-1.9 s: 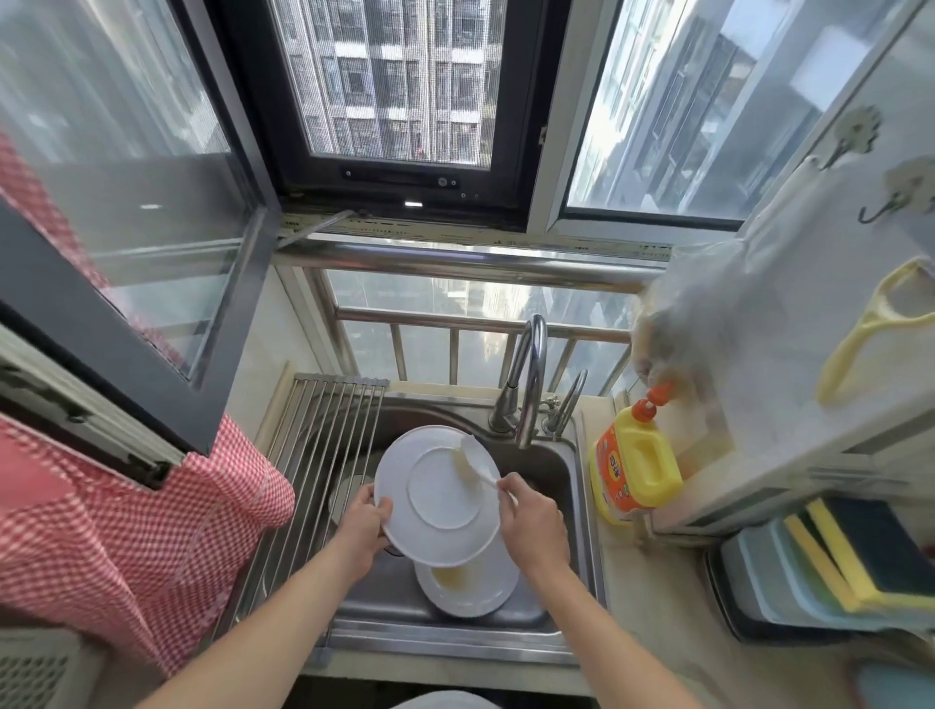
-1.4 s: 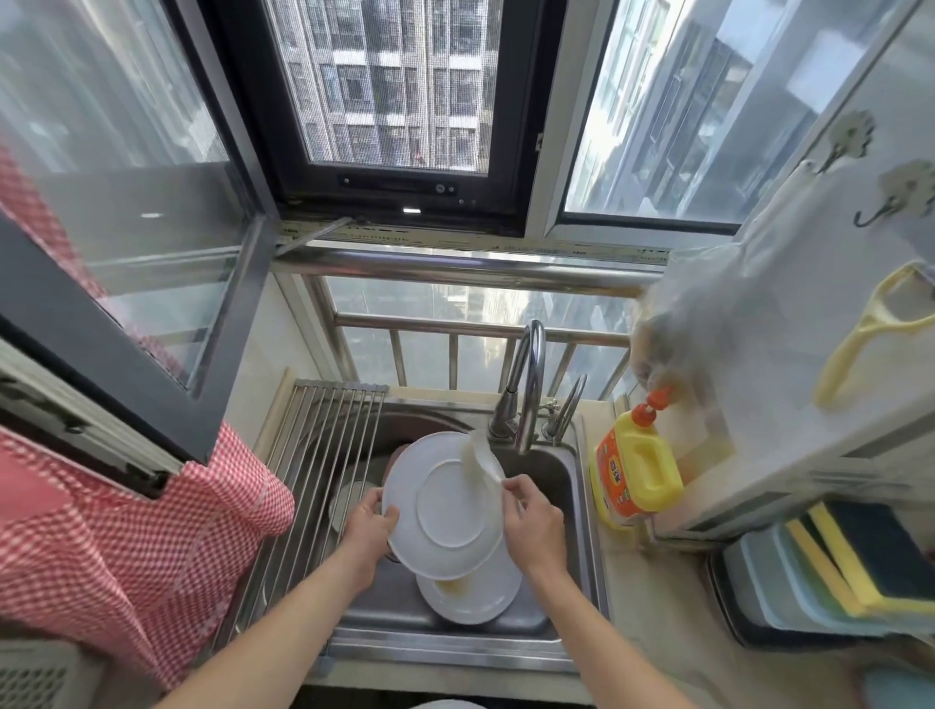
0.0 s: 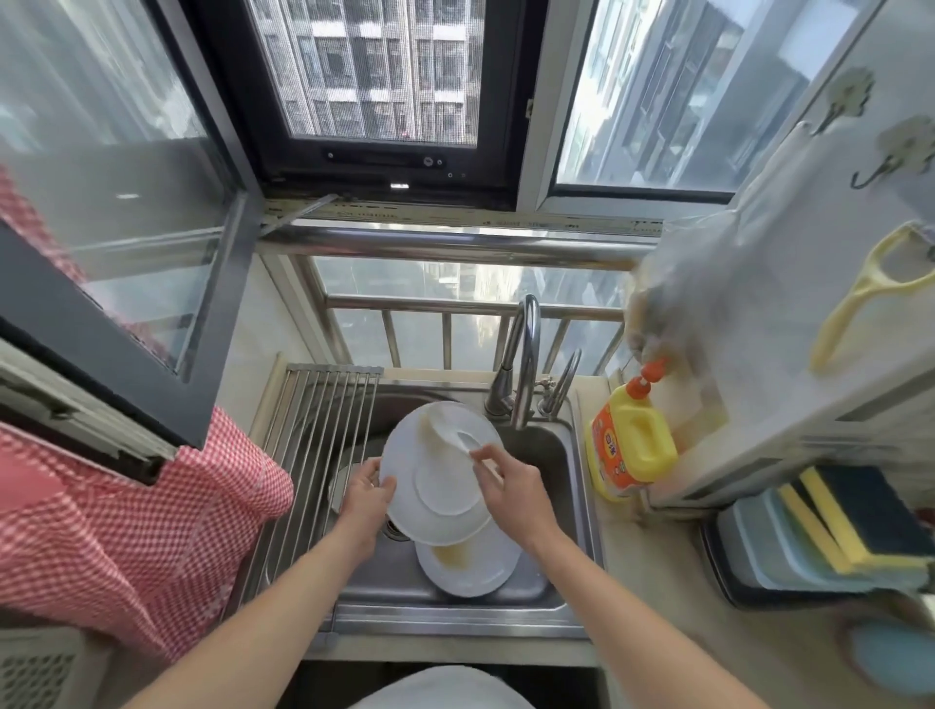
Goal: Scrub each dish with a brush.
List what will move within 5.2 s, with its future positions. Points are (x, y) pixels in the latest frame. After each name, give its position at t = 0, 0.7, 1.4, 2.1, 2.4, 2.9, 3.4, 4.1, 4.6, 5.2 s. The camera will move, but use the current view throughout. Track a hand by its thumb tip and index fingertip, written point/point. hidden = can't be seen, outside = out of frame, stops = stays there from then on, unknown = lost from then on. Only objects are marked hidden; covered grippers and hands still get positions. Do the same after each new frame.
white plate: (440, 474) (419, 468) (438, 500) (439, 495) (430, 500) (392, 525) (359, 555) (370, 541) stops
white deep plate: (469, 556) (469, 556) (469, 556) (469, 556) (469, 556) (469, 556) (469, 556) (469, 556) (480, 529) (475, 532)
white dish brush: (467, 444) (496, 458) (497, 450) (462, 461) (488, 471) (470, 513) (476, 526) (474, 517) (503, 512) (505, 514)
left hand: (394, 479)/(400, 469) (363, 491)/(363, 473) (381, 497)/(391, 485) (388, 498)/(395, 486) (383, 505)/(388, 493) (397, 541)/(413, 542) (376, 571)/(389, 561) (413, 569)/(402, 566) (465, 556)/(463, 556) (450, 544)/(451, 524)
right hand: (477, 464)/(475, 463) (515, 479)/(510, 474) (510, 465)/(509, 463) (479, 480)/(476, 475) (503, 483)/(500, 488) (486, 528)/(480, 527) (491, 539)/(485, 539) (485, 532)/(483, 524) (513, 527)/(510, 517) (515, 527)/(508, 528)

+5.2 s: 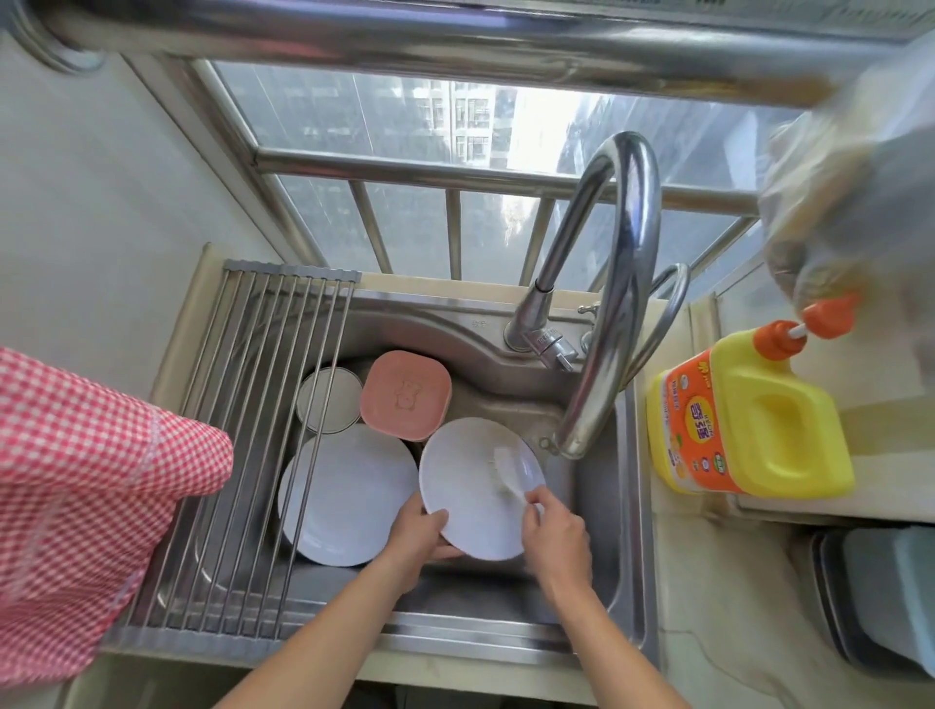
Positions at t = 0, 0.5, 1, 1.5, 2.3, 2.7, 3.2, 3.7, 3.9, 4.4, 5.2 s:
white dish brush: (520, 487) (492, 488) (491, 502) (524, 497) (488, 485) (509, 478) (499, 482) (466, 493) (501, 476) (520, 472) (461, 499)
left hand: (445, 516)/(448, 487) (447, 505)/(453, 476) (448, 517)/(440, 483) (444, 529)/(435, 492) (431, 521)/(429, 489) (426, 512)/(423, 472) stops
right hand: (532, 506)/(524, 504) (511, 510)/(506, 509) (510, 522)/(507, 522) (535, 518)/(532, 516) (504, 507)/(500, 505) (515, 501)/(513, 498) (518, 511)/(507, 494) (496, 512)/(485, 504) (511, 500)/(503, 491) (526, 496)/(519, 488) (486, 514)/(479, 512)

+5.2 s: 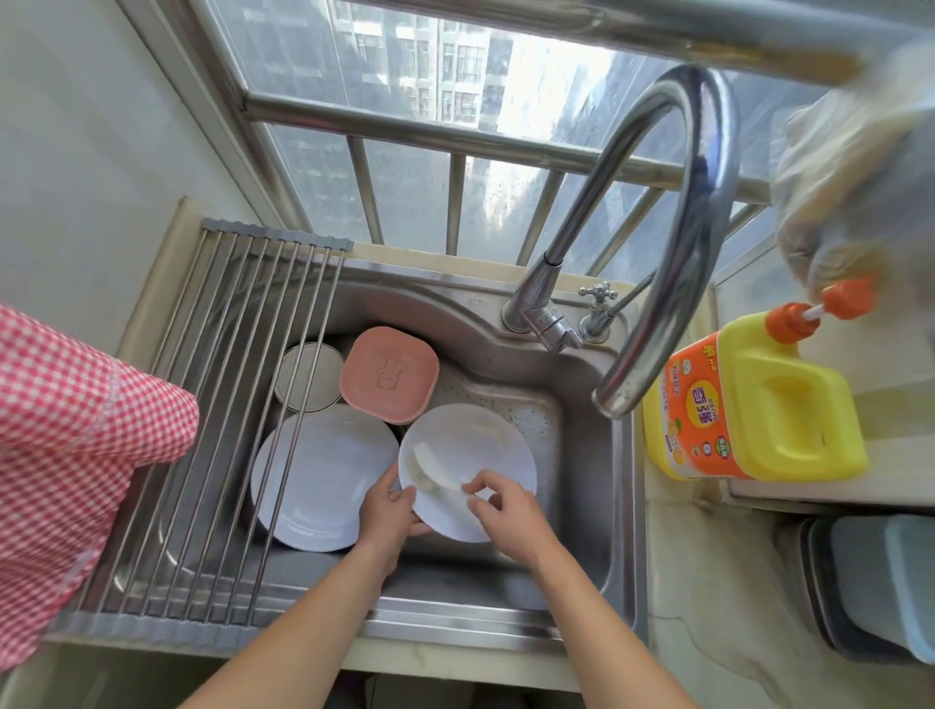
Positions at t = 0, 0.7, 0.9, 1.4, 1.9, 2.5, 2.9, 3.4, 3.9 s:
white deep plate: (466, 471) (470, 488) (470, 485) (465, 488) (446, 434) (464, 464) (469, 473) (472, 463) (442, 482)
white dish brush: (450, 482) (508, 454) (519, 464) (508, 477) (480, 469) (507, 466) (521, 468) (542, 425) (496, 429)
left hand: (414, 489)/(414, 455) (411, 498)/(421, 464) (431, 510)/(403, 459) (411, 510)/(415, 487) (401, 487)/(397, 462) (408, 477)/(415, 452) (428, 518)/(442, 466) (422, 471)/(415, 478) (395, 462)/(407, 472)
right hand: (475, 499)/(468, 496) (522, 482)/(512, 468) (536, 495)/(524, 477) (515, 501)/(511, 494) (497, 500)/(489, 484) (522, 491)/(517, 483) (533, 486)/(528, 483) (555, 451)/(548, 447) (508, 454)/(502, 457)

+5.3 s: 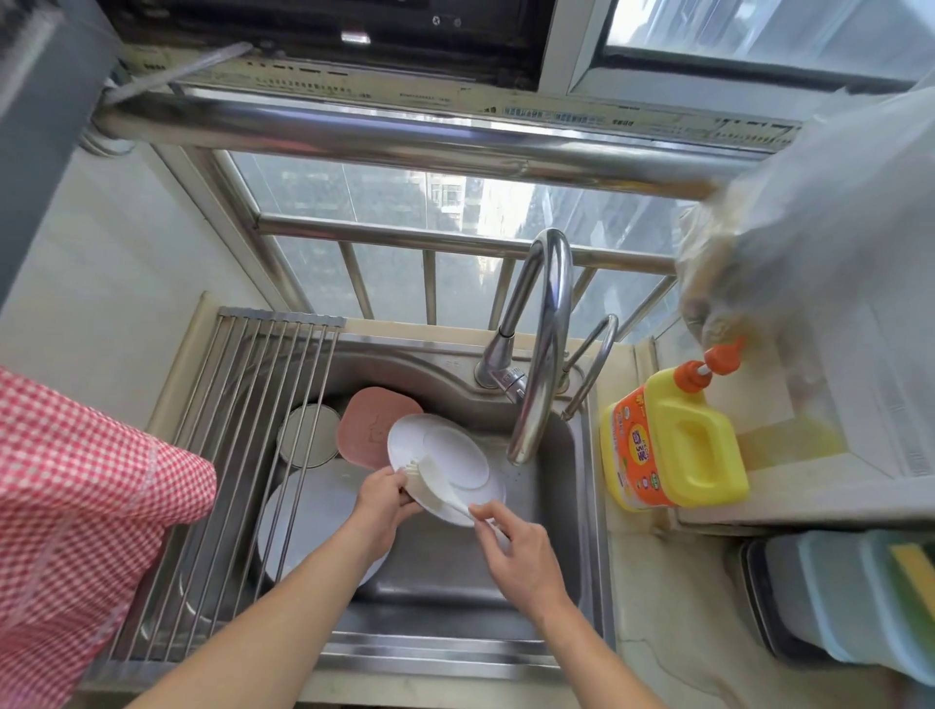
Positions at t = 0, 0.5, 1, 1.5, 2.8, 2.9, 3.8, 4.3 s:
white deep plate: (444, 468) (420, 474) (428, 491) (436, 504) (420, 479) (413, 467) (424, 511) (425, 523)
white dish brush: (454, 501) (491, 502) (438, 500) (500, 489) (490, 498) (486, 501) (449, 482) (435, 491)
left hand: (408, 479)/(422, 472) (370, 483)/(380, 478) (374, 506)/(389, 497) (387, 518)/(403, 513) (375, 504)/(383, 495) (371, 498)/(376, 490) (376, 524)/(393, 510) (371, 534)/(389, 520)
right hand: (479, 524)/(473, 518) (505, 528)/(500, 523) (458, 520)/(453, 510) (509, 508)/(502, 514) (507, 516)/(500, 525) (500, 521)/(498, 525) (469, 496)/(469, 497) (462, 506)/(463, 505)

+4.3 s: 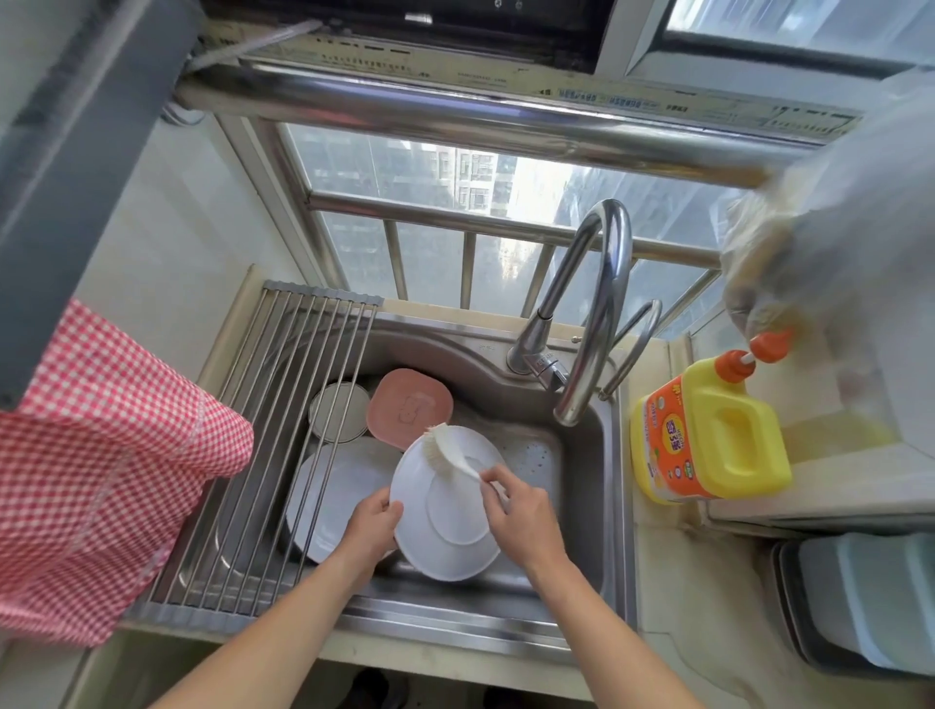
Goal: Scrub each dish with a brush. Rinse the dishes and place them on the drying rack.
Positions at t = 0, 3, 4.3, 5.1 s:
white deep plate: (450, 501) (475, 497) (477, 506) (489, 519)
white dish brush: (465, 466) (301, 384) stops
left hand: (397, 507)/(415, 495) (442, 510)/(460, 518) (458, 534)/(416, 532) (436, 543)/(447, 513)
right hand: (489, 485)/(489, 484) (377, 396)/(372, 393) (538, 536)/(520, 521) (516, 492)/(506, 482)

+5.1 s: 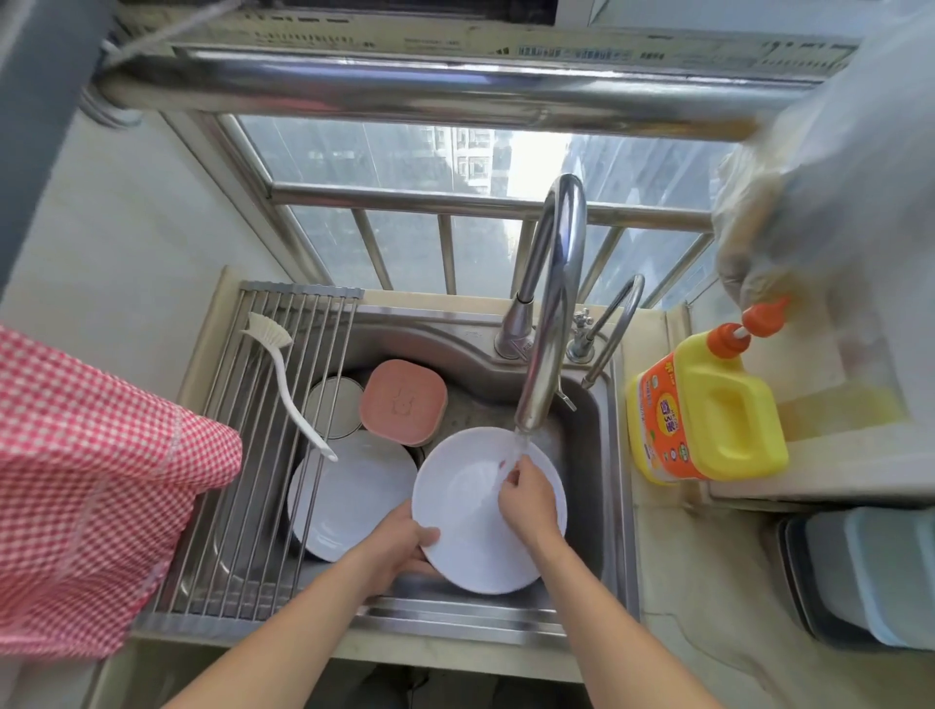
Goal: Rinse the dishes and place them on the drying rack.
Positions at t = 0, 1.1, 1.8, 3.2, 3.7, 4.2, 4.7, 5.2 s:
white deep plate: (486, 509) (502, 490) (500, 497) (487, 480) (492, 486) (483, 471) (497, 513) (501, 479)
left hand: (433, 536)/(444, 505) (438, 475)/(447, 466) (436, 474)/(446, 465) (430, 494)/(435, 476) (435, 490)/(446, 488) (469, 480)/(463, 491) (450, 486)/(465, 494) (453, 480)/(457, 480)
right hand: (512, 480)/(502, 470) (459, 494)/(450, 451) (550, 366)/(549, 362) (470, 520)/(452, 488) (467, 511)/(459, 503) (487, 479)/(499, 471) (480, 456)/(493, 414) (474, 471)/(478, 451)

